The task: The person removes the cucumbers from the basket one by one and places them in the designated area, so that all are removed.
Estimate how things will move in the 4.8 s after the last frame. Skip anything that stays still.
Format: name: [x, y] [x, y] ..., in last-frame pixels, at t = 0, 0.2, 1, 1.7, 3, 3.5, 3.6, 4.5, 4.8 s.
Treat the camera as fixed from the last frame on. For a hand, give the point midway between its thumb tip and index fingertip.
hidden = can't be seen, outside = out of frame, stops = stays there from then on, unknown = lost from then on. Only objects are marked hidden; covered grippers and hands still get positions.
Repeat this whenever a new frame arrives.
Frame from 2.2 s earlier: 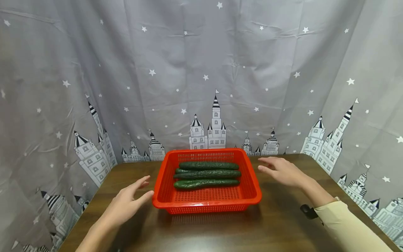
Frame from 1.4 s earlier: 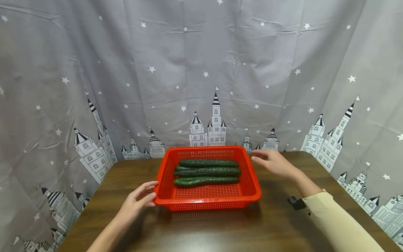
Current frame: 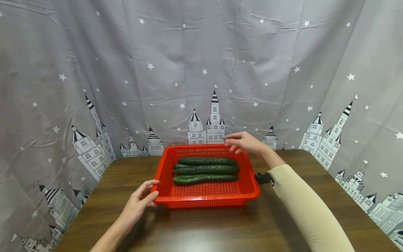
right hand: [217, 139] [214, 139] [207, 144] [204, 152] [207, 161] stops

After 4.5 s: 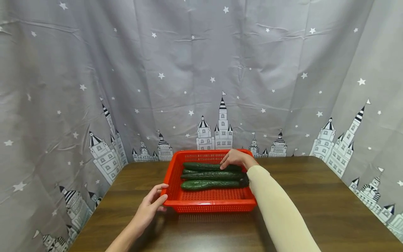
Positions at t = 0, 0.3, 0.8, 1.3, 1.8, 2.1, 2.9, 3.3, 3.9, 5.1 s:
dark green cucumber: [212, 167] [212, 168] [212, 167] [212, 167] [213, 168] [213, 168] [212, 168] [213, 168] [212, 168] [221, 153]
right hand: [213, 166] [214, 167] [213, 166] [213, 165] [212, 165] [211, 165] [210, 166] [210, 166] [209, 165] [219, 152]

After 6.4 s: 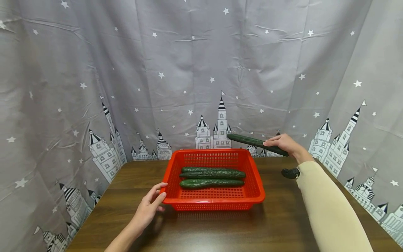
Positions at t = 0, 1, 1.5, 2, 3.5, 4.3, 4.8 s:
dark green cucumber: [258, 143] [289, 155] [301, 164] [307, 168] [311, 179] stops
right hand: [256, 143] [286, 157] [299, 167] [308, 171] [305, 179] stops

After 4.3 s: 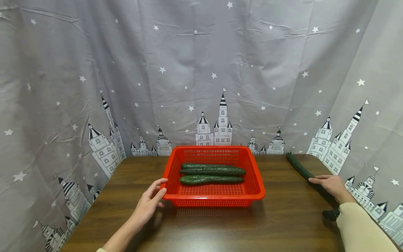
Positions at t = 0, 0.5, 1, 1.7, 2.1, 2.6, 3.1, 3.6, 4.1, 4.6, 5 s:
right hand: [304, 177] [304, 178] [306, 178] [305, 177] [307, 173] [302, 161] [292, 155] [281, 148] [266, 144] [250, 141] [239, 140]

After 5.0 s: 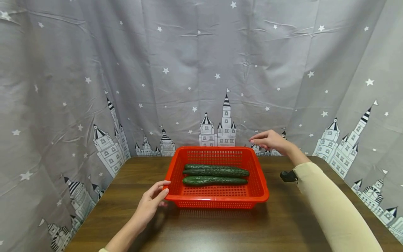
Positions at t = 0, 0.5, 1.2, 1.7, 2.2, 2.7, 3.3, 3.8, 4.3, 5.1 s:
right hand: [242, 141] [231, 141] [218, 148] [214, 154] [213, 161] [214, 166] [214, 170] stops

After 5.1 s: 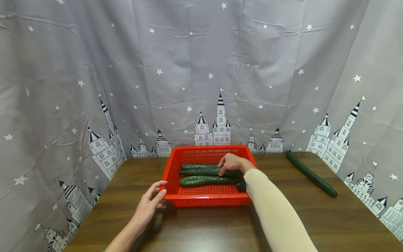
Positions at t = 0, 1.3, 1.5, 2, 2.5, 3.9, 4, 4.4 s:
right hand: [211, 171] [209, 166] stops

